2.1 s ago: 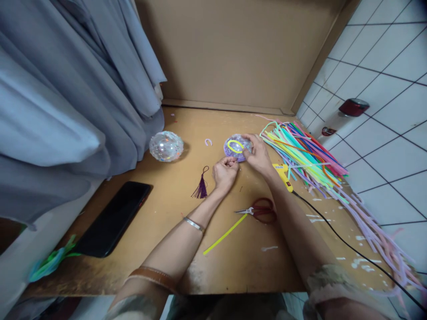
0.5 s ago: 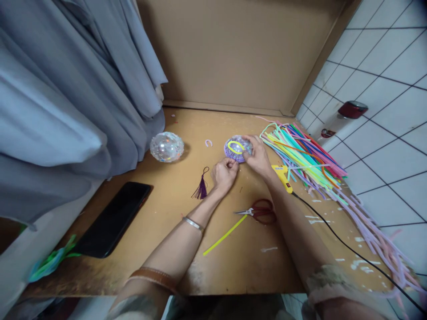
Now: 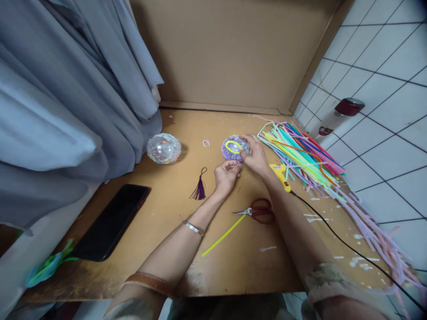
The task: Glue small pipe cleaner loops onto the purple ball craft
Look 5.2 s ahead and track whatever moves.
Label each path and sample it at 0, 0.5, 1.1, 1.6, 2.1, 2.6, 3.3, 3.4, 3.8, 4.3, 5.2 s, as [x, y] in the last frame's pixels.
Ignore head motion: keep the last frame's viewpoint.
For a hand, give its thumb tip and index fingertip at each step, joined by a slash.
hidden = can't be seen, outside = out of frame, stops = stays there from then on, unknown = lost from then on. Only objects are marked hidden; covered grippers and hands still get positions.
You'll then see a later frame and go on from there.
small pink pipe cleaner piece: hidden hidden hidden [237, 162] [230, 171] [238, 168] [243, 172] stops
left hand: [243, 165]/[239, 165] [242, 163]/[240, 161] [237, 158]/[237, 162] [235, 162]/[237, 164] [231, 166]/[231, 173] [237, 171]/[236, 177] [233, 166]/[238, 176] [237, 170]/[238, 176] [234, 174]/[234, 177] [231, 169]/[232, 174] [237, 174]/[239, 176]
right hand: [242, 153]/[236, 139] [242, 153]/[236, 138] [241, 153]/[236, 138] [242, 152]/[236, 138] [242, 148]/[237, 139] [243, 168]/[240, 165] [246, 168]/[246, 171] [245, 168]/[245, 170] [242, 171]/[242, 174] [243, 170]/[243, 173] [245, 168]/[246, 173]

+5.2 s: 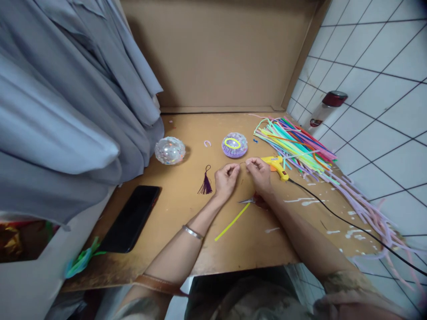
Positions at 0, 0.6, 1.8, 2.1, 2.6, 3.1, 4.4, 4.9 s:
red-handled scissors: [254, 201] [254, 201] [256, 195] [248, 173] [246, 179] stops
left hand: [239, 167]/[241, 169] [241, 165]/[241, 164] [234, 162]/[233, 166] [233, 161]/[232, 164] [233, 161]/[233, 163] [235, 163]/[235, 165] [237, 165]/[238, 167] [237, 166]/[239, 168]
right hand: [246, 161]/[247, 166] [241, 163]/[243, 170] [261, 197]/[254, 191] [244, 178]/[243, 166] [247, 172]/[236, 177] [246, 172]/[235, 176] [244, 173]/[238, 178] [239, 179]/[245, 188]

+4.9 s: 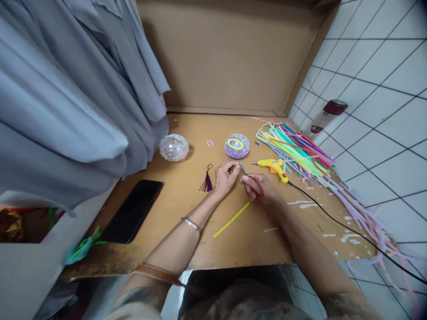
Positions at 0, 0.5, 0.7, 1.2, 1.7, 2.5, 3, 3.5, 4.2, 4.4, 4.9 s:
red-handled scissors: [248, 180] [255, 174] [256, 174] [253, 175] [252, 173] [259, 179] [262, 191] [273, 194] stops
left hand: [238, 166]/[240, 168] [242, 169]/[243, 170] [239, 166]/[241, 169] [235, 167]/[237, 167] [233, 163]/[235, 165] [233, 164]/[235, 164] [235, 164]/[236, 166] [230, 160]/[232, 162] [235, 161]/[234, 163] [233, 158]/[231, 162] [229, 157]/[232, 162]
right hand: [240, 178]/[245, 188] [246, 171]/[249, 176] [246, 172]/[249, 174] [244, 176]/[249, 177] [251, 179]/[248, 175] [261, 184]/[255, 178] [263, 185]/[260, 188] unknown

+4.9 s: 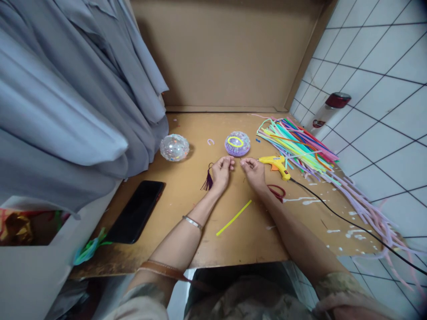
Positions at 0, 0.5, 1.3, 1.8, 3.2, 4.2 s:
left hand: [230, 155]/[233, 160] [235, 160]/[234, 161] [235, 160]/[238, 163] [237, 162]/[238, 165] [237, 158]/[235, 163] [239, 164]/[239, 165]

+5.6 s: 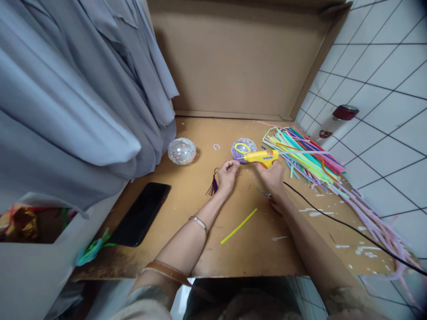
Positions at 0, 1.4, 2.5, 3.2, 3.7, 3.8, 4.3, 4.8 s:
right hand: [258, 162]/[265, 162] [263, 167]/[267, 168] stops

